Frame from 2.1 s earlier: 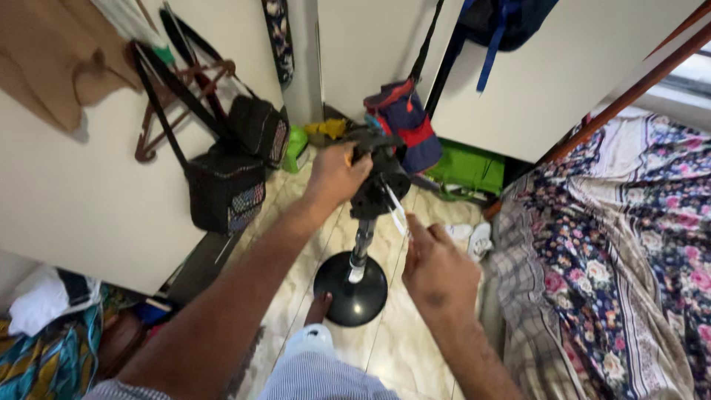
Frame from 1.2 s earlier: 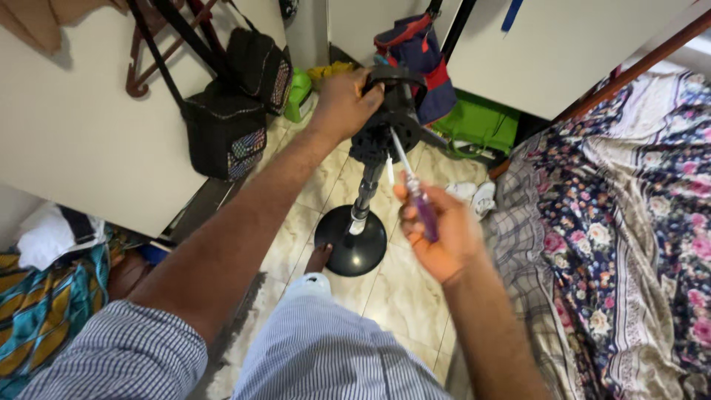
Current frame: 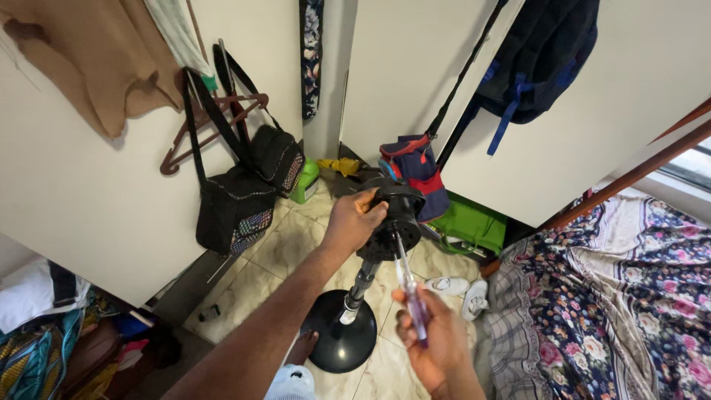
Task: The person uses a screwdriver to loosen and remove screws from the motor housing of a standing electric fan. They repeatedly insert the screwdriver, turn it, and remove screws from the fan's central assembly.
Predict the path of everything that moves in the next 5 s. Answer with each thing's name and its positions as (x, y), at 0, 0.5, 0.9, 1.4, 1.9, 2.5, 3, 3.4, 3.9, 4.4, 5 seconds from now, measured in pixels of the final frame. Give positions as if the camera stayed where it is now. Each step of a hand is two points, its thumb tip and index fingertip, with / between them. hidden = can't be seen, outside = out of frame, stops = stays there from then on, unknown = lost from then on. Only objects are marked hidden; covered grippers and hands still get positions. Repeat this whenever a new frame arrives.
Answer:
left hand: (386, 206)/(390, 196) (380, 209)/(380, 197) (376, 205)/(376, 186) (383, 207)/(382, 184) stops
right hand: (424, 288)/(408, 291) (426, 296)/(411, 271) (399, 301)/(418, 273) (409, 295)/(417, 281) (409, 304)/(422, 285) (414, 296)/(422, 276) (409, 295)/(419, 282) (414, 298)/(419, 274) (415, 294)/(424, 273) (413, 300)/(422, 282) (399, 297)/(414, 281)

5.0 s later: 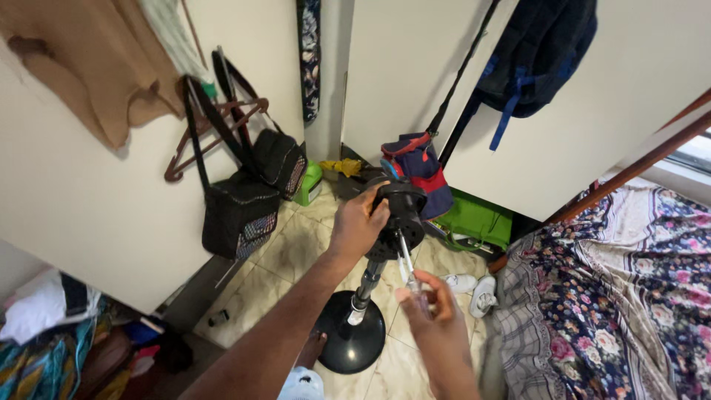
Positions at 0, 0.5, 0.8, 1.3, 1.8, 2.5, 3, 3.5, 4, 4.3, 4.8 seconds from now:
purple-handled screwdriver: (412, 280) (413, 284) (415, 286) (406, 292) (402, 294) (417, 288) (416, 289) (419, 295) (411, 294) (420, 287) (408, 281)
left hand: (387, 203)/(386, 182) (381, 207)/(381, 187) (385, 211)/(387, 189) (384, 210)/(382, 193) (386, 208)/(373, 189) (400, 222)/(385, 201) (402, 221)/(387, 203) (401, 228)/(371, 185) (386, 226)/(369, 196) (384, 233)/(364, 202) (396, 262)/(397, 294)
right hand: (402, 295)/(416, 279) (413, 315)/(423, 279) (415, 298)/(416, 278) (415, 302)/(411, 290) (409, 299)/(403, 295) (411, 304)/(428, 291) (418, 295)/(413, 291) (437, 295)/(417, 283) (429, 296)/(416, 294) (413, 304)/(430, 289) (405, 318)/(409, 290)

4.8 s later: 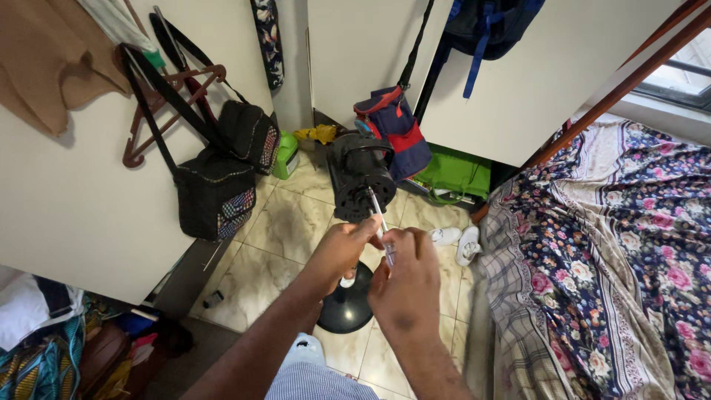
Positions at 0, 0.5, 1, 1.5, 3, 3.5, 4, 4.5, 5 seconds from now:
left hand: (375, 219)/(379, 250) (384, 229)/(384, 252) (383, 221)/(377, 246) (375, 214)/(380, 235) (360, 183)/(369, 179) (385, 211)/(384, 235) (386, 215)/(385, 238) (357, 205)/(351, 198) (351, 199)/(361, 185)
right hand: (385, 269)/(387, 241) (384, 266)/(397, 249) (391, 271)/(408, 255) (381, 269)/(398, 248) (407, 240)/(404, 231) (388, 249)/(383, 219) (394, 245)/(402, 235) (410, 248)/(409, 245) (400, 256)/(414, 243)

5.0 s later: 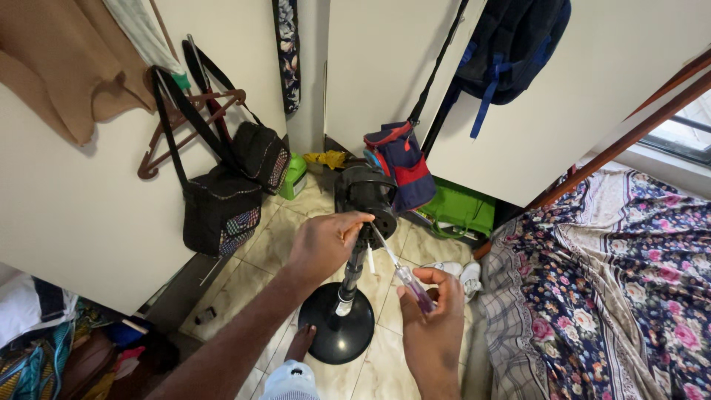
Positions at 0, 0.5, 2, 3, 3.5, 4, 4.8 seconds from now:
purple-handled screwdriver: (402, 271) (399, 278) (409, 288) (406, 292) (399, 293) (395, 297) (421, 282)
left hand: (358, 229)/(368, 216) (361, 236)/(365, 226) (370, 232)/(369, 231) (356, 233)/(364, 235) (344, 231)/(364, 234) (348, 233)/(359, 237) (331, 229)/(343, 231)
right hand: (402, 290)/(418, 278) (396, 291)/(407, 284) (411, 303)/(421, 302) (428, 296)/(421, 291) (421, 297)/(413, 294) (412, 303)/(409, 299) (437, 292)/(419, 269)

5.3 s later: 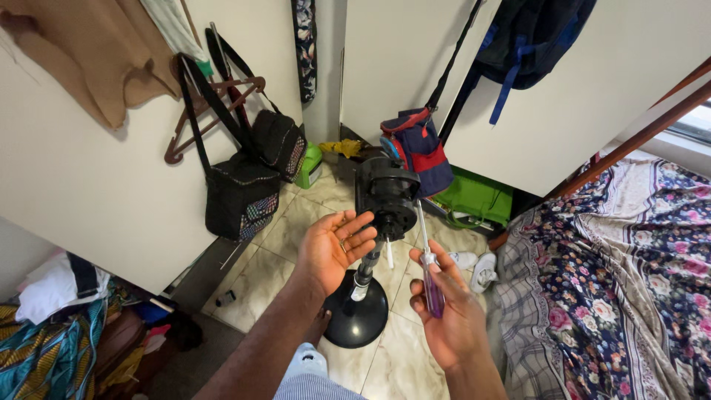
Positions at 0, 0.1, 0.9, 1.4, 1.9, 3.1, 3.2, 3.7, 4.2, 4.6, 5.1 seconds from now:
purple-handled screwdriver: (428, 258) (426, 253) (422, 229) (433, 238) (422, 230) (428, 205) (429, 204) (427, 205) (427, 194) (432, 192) (434, 195)
left hand: (337, 215)/(351, 215) (339, 216)/(351, 216) (347, 222)/(359, 217) (352, 199)/(354, 195) (400, 196)/(390, 167) (394, 194)/(373, 204) (393, 194)/(377, 203) (395, 190)/(372, 195) (400, 193)/(391, 188) (402, 194)/(383, 194) (410, 198)/(388, 198)
right hand: (436, 267)/(431, 242) (435, 264)/(429, 240) (410, 241)/(419, 233) (414, 241)/(415, 243) (384, 229)/(413, 223) (375, 228)/(416, 206) (376, 228)/(417, 204) (368, 233)/(421, 203) (370, 229)/(417, 212) (389, 234)/(429, 196) (417, 219)/(421, 193)

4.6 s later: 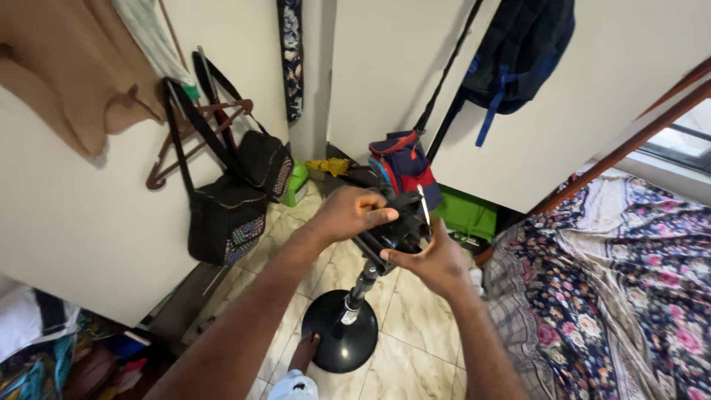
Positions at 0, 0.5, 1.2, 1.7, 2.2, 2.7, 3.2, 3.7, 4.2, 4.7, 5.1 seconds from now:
purple-handled screwdriver: (427, 213) (428, 215) (429, 217) (443, 218) (439, 230) (397, 289) (395, 260) (393, 235) (369, 223) (360, 211) (352, 201)
black standing fan without blades: (393, 231) (390, 235) (390, 235) (394, 238) (391, 237) (380, 235) (371, 219) (365, 202) (347, 183) (331, 164) (321, 151)
left hand: (398, 216)/(377, 216) (406, 221)/(383, 220) (404, 224)/(382, 222) (402, 222)/(381, 225) (383, 215)/(374, 211) (393, 201)/(373, 198) (383, 181)/(371, 181) (374, 161)/(365, 169) (347, 131)/(345, 141) (330, 113)/(329, 129) (318, 99)/(320, 114)
right hand: (386, 258)/(423, 217) (413, 241)/(414, 213) (418, 229)/(416, 220) (441, 232)/(436, 210) (433, 242)/(437, 222) (400, 251)/(386, 254) (394, 236)/(392, 243) (387, 213)/(382, 225) (365, 196)/(358, 207) (354, 208)/(351, 199) (348, 205)/(354, 198)

